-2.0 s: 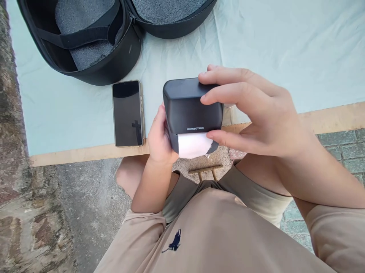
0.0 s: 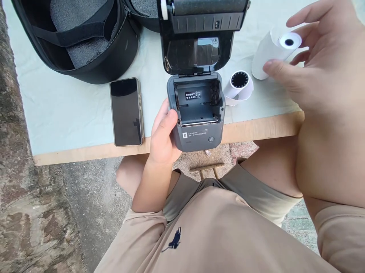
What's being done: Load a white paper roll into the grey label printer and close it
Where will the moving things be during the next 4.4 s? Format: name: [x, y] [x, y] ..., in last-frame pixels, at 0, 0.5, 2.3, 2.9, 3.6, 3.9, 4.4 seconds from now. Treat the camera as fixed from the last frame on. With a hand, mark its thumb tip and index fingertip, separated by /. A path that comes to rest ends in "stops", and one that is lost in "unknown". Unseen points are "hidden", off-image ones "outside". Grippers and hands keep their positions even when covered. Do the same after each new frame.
white paper roll with narrow core: [275, 53] [281, 59] [281, 59] [281, 59] [281, 59] [281, 59] hidden
white paper roll with wide black core: [237, 86] [237, 86] hidden [201, 99] [203, 105] [193, 114] [203, 120]
left hand: [170, 106]/[187, 94] [169, 106]/[187, 94] [174, 113]/[186, 95] [177, 112]/[188, 95] [181, 109]/[192, 95] [181, 116]/[186, 98] [201, 137]/[185, 86]
right hand: [265, 71]/[277, 25] [275, 79]/[281, 30] unknown

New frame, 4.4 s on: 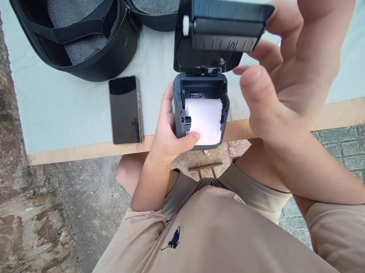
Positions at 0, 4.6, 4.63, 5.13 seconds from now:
grey label printer: [201, 100] [194, 94] [192, 94] [177, 82]
white paper roll with wide black core: [204, 118] [289, 22] [284, 16] [232, 67]
left hand: [201, 135]/[185, 84] [166, 92]/[189, 90] [165, 92]/[187, 90] [156, 84]/[173, 74]

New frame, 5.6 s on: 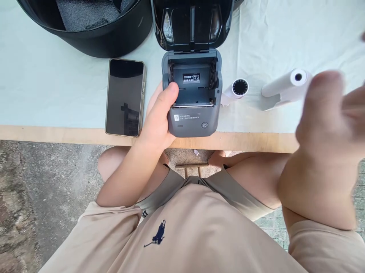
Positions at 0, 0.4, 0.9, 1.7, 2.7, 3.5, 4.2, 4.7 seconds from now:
grey label printer: [192, 83] [195, 85] [195, 85] [198, 89] [195, 84] [199, 84] [201, 95] [198, 103]
white paper roll with narrow core: [285, 85] [285, 83] [311, 62] [209, 80] [195, 92] [200, 102] [201, 122] [196, 135]
left hand: [169, 76]/[193, 73] [168, 81]/[193, 78] [178, 79]/[195, 75] [203, 115]/[191, 79] [190, 102]/[186, 77] [199, 114]/[189, 78] [191, 132]/[175, 60] [191, 101]/[195, 85]

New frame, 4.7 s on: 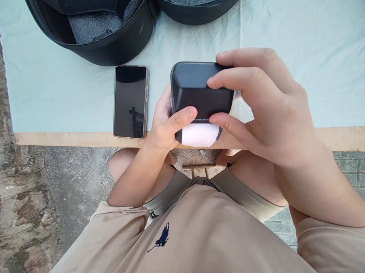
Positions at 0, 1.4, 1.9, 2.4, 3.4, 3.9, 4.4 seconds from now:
grey label printer: [201, 102] [206, 91] [207, 92] [206, 93] [196, 89] [197, 88] [205, 93]
white paper roll with narrow core: [200, 135] [206, 102] [216, 100] [326, 52] [303, 69] stops
white paper roll with wide black core: [241, 87] [241, 87] [241, 87] [241, 87] [241, 87] [254, 75] hidden
left hand: [194, 101]/[198, 84] [172, 80]/[200, 80] [179, 86]/[199, 87] [172, 84]/[199, 81] [143, 80]/[193, 82] [143, 77]/[193, 87] [184, 92]/[198, 79]
right hand: [211, 113]/[202, 86] [232, 87]/[221, 85] [228, 102]/[216, 79] [328, 46]/[289, 44] [233, 104]/[230, 72] [240, 89]/[252, 49] [235, 100]/[241, 31]

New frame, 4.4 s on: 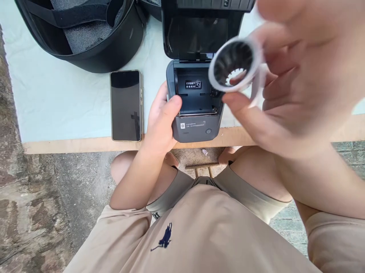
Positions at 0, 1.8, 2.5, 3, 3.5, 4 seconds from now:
grey label printer: [195, 91] [200, 91] [196, 103] [197, 104] [195, 101] [203, 92]
white paper roll with wide black core: [236, 68] [200, 110] [197, 132] [199, 131] [198, 128] [201, 107]
left hand: [173, 92]/[187, 78] [195, 125]/[177, 70] [176, 108]/[180, 73] [164, 88]/[187, 79] [158, 81]/[184, 82] [172, 82]/[193, 81]
right hand: [220, 96]/[216, 25] [216, 83]/[211, 43] [200, 115]/[195, 67] [204, 111]/[197, 67] [209, 110]/[199, 64] [236, 70]/[260, 34]

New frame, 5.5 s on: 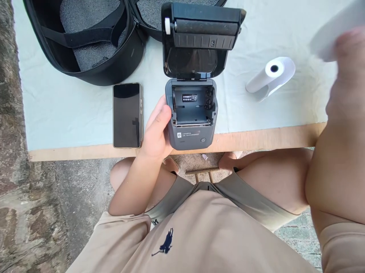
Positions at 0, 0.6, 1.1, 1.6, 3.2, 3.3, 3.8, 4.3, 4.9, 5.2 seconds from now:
grey label printer: [192, 102] [191, 102] [192, 103] [192, 102] [192, 102] [193, 102] [195, 102] [194, 102] [195, 111] [194, 112]
white paper roll with narrow core: [267, 77] [263, 73] hidden [225, 81] [192, 112] [194, 114] [197, 119] [197, 121] [198, 135] [198, 138]
left hand: [166, 100]/[185, 90] [167, 98]/[185, 92] [167, 99]/[185, 96] [170, 102]/[186, 93] [191, 127]/[185, 96] [192, 132]/[185, 95] [194, 140]/[185, 95] [193, 138]/[182, 91] [194, 141]/[182, 91] [184, 125]/[183, 93]

